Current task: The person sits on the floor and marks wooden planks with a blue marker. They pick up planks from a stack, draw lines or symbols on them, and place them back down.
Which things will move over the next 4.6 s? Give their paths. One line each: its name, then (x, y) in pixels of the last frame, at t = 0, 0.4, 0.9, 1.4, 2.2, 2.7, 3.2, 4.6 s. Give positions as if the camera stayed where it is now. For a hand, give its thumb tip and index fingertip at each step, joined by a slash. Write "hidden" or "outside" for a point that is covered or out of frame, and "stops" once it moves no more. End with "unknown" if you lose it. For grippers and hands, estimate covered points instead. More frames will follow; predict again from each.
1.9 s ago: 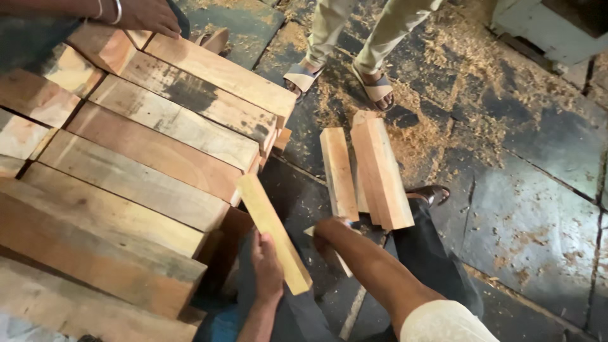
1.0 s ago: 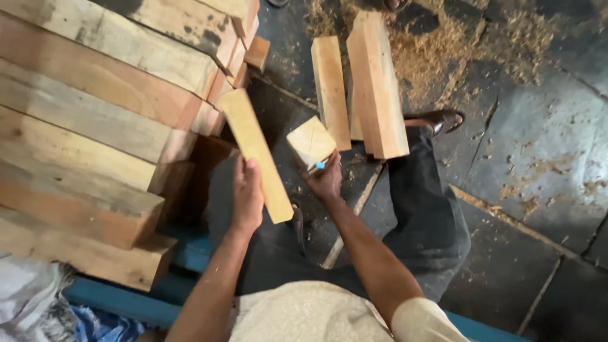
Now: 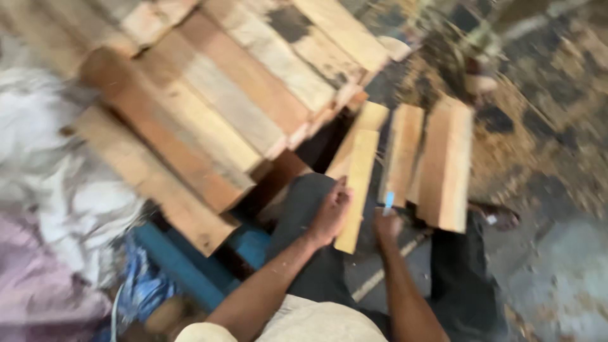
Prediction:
yellow wooden straightedge: (356, 191) (151, 194) (52, 208) (128, 159) (389, 208) (421, 233) stops
blue and white marker: (389, 202) (229, 185) (196, 150) (434, 106) (443, 214) (463, 238) (491, 258) (466, 239)
reddish-brown wooden block: (166, 128) (166, 128) (150, 130) (367, 160) (424, 237) (449, 240) stops
left hand: (352, 189)/(353, 176) (129, 221)/(163, 192) (42, 233)/(66, 204) (117, 199)/(152, 170) (388, 205)/(391, 201) (424, 231)/(418, 220) (426, 229)/(422, 217) (427, 227)/(424, 217)
right hand: (379, 203)/(382, 208) (222, 204)/(235, 182) (201, 181)/(199, 131) (385, 167)/(435, 91) (422, 230)/(437, 207) (456, 231)/(445, 228) (477, 242)/(478, 244) (457, 230)/(458, 221)

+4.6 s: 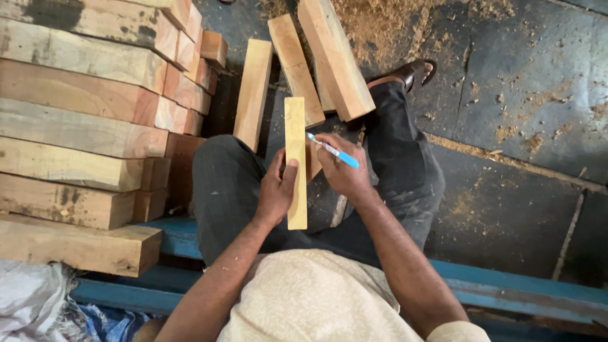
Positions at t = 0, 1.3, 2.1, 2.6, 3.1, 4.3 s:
yellow wooden straightedge: (295, 163) (299, 165) (264, 157) (297, 159) stops
blue and white marker: (333, 150) (334, 136) (326, 151) (357, 145) (338, 145) (332, 146)
reddish-brown wooden block: (313, 161) (313, 161) (302, 154) (313, 156) stops
left hand: (294, 159)/(295, 147) (297, 163)/(296, 151) (259, 155)/(266, 146) (294, 156)/(296, 146) (293, 155)/(292, 143) (292, 155)/(289, 144)
right hand: (319, 147)/(318, 135) (320, 145)/(317, 147) (302, 158)/(326, 137) (342, 141)/(338, 132) (323, 140)/(323, 134) (317, 142)/(317, 133)

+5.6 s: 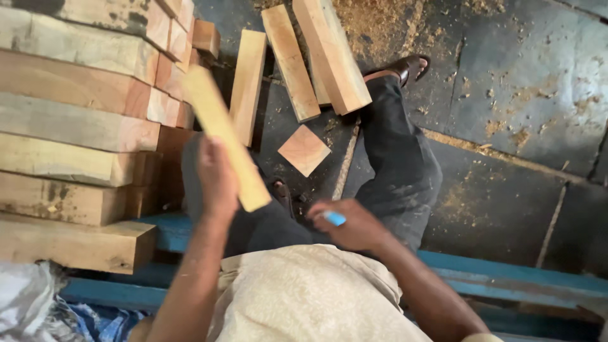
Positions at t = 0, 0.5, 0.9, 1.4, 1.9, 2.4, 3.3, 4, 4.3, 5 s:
yellow wooden straightedge: (226, 139) (130, 168) (130, 158) (222, 139) (255, 146) (259, 143) stops
blue and white marker: (331, 218) (262, 146) (270, 127) (299, 140) (308, 129) (323, 125) (303, 126) (301, 123) (299, 129) (296, 83)
reddish-brown wooden block: (304, 150) (308, 158) (295, 159) (284, 135) (284, 135) (278, 137) stops
left hand: (215, 135)/(226, 129) (113, 165)/(138, 157) (111, 157)/(135, 147) (215, 143)/(220, 129) (249, 143)/(250, 131) (257, 142)/(258, 132) stops
right hand: (318, 224)/(313, 216) (270, 165)/(272, 155) (269, 157)/(269, 131) (269, 159)/(274, 142) (270, 160)/(293, 137) (311, 118)/(305, 110) (285, 124)/(285, 115) (283, 122)/(283, 113) (282, 127)/(280, 117) (278, 87)/(280, 81)

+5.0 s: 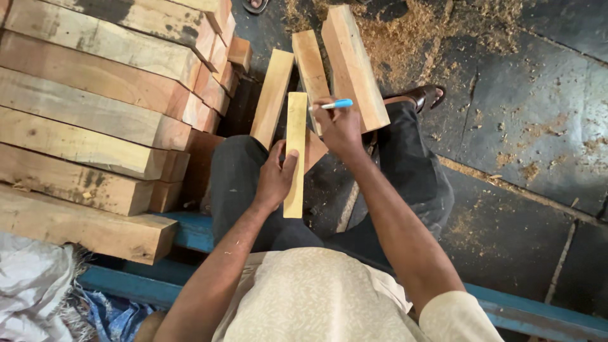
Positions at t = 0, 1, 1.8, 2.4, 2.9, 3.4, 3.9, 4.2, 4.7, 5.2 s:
yellow wooden straightedge: (295, 155) (284, 152) (306, 154) (306, 154) (307, 152) (305, 151) (306, 150) (230, 122) (178, 159) (160, 141)
blue and white marker: (332, 105) (343, 155) (355, 148) (348, 148) (349, 150) (346, 147) (328, 213) (283, 196) (287, 141) (308, 149)
reddish-brown wooden block: (314, 150) (311, 153) (322, 156) (322, 156) (322, 156) (322, 156) (322, 156) (322, 156) (335, 160) (293, 137)
left hand: (295, 153)/(291, 144) (281, 151)/(283, 143) (306, 150)/(304, 139) (306, 150)/(305, 139) (306, 150)/(305, 140) (305, 149)/(301, 137) (303, 147)/(300, 137) (223, 123)/(230, 111) (165, 155)/(179, 142) (146, 141)/(163, 128)
right hand: (316, 108)/(317, 103) (325, 153)/(337, 142) (344, 140)/(340, 133) (334, 142)/(333, 136) (335, 143)/(333, 137) (331, 142)/(330, 135) (315, 215)/(312, 211) (287, 202)/(281, 188) (287, 164)/(288, 150) (281, 163)/(309, 136)

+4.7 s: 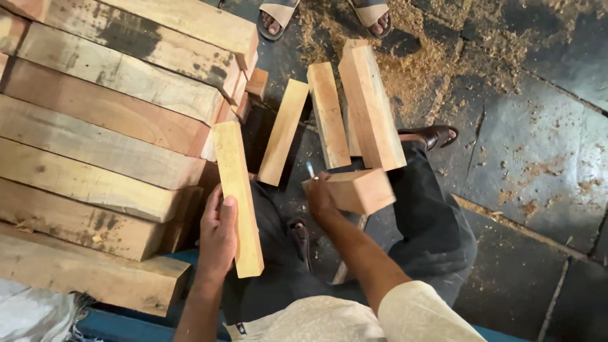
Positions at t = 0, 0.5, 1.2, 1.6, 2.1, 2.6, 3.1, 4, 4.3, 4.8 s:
yellow wooden straightedge: (237, 199) (225, 182) (22, 296) outside (91, 292) (151, 230) (273, 184) (355, 189) (294, 175) (248, 196)
blue and white marker: (311, 172) (342, 186) (252, 153) (137, 282) (26, 257) outside (365, 161) (398, 189) (379, 177) (377, 209)
reddish-brown wooden block: (353, 191) (315, 168) (349, 106) stops
tan wooden block with dark notch: (90, 271) (90, 271) (90, 271) (72, 250) (81, 262) (178, 264) (339, 198) (369, 187) (361, 184) (363, 220)
left hand: (229, 196)/(237, 181) (215, 184)/(224, 168) (11, 316)/(36, 300) outside (74, 306)/(84, 276) (123, 237)/(162, 217) (256, 184)/(277, 181) (355, 187)/(353, 181) (289, 175)/(294, 170) (237, 196)/(249, 185)
right hand: (310, 195)/(311, 181) (314, 197)/(344, 173) (233, 141)/(229, 142) (135, 320)/(126, 281) (14, 318)/(19, 242) outside (341, 187)/(364, 150) (378, 186)/(388, 181) (352, 193)/(383, 166) (368, 239)/(379, 210)

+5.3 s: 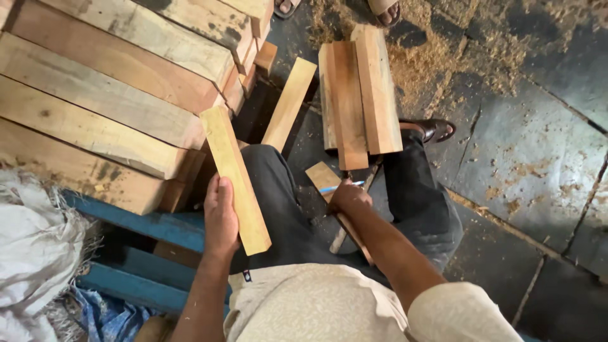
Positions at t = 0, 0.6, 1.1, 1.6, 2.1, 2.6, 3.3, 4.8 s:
yellow wooden straightedge: (236, 181) (242, 168) (249, 171) (250, 201) (33, 244) (78, 237) (148, 194) (229, 150)
blue and white marker: (340, 187) (368, 178) (360, 184) (347, 85) (238, 93) (263, 9) (408, 85) (313, 132)
tan wooden block with dark notch: (340, 209) (340, 133) (344, 180) (339, 121) (291, 86) stops
light tan wooden block: outside outside outside outside outside outside (318, 55) (275, 141)
left hand: (223, 181)/(236, 169) (227, 166)/(240, 158) (239, 167)/(246, 159) (240, 197)/(245, 186) (17, 256)/(24, 244) (53, 246)/(74, 230) (129, 204)/(140, 186) (218, 152)/(228, 142)
right hand: (328, 212)/(351, 188) (338, 188)/(376, 155) (337, 193)/(363, 177) (337, 70)/(344, 72) (228, 83)/(227, 85) (239, 6)/(249, 17) (373, 90)/(414, 63) (290, 141)/(305, 114)

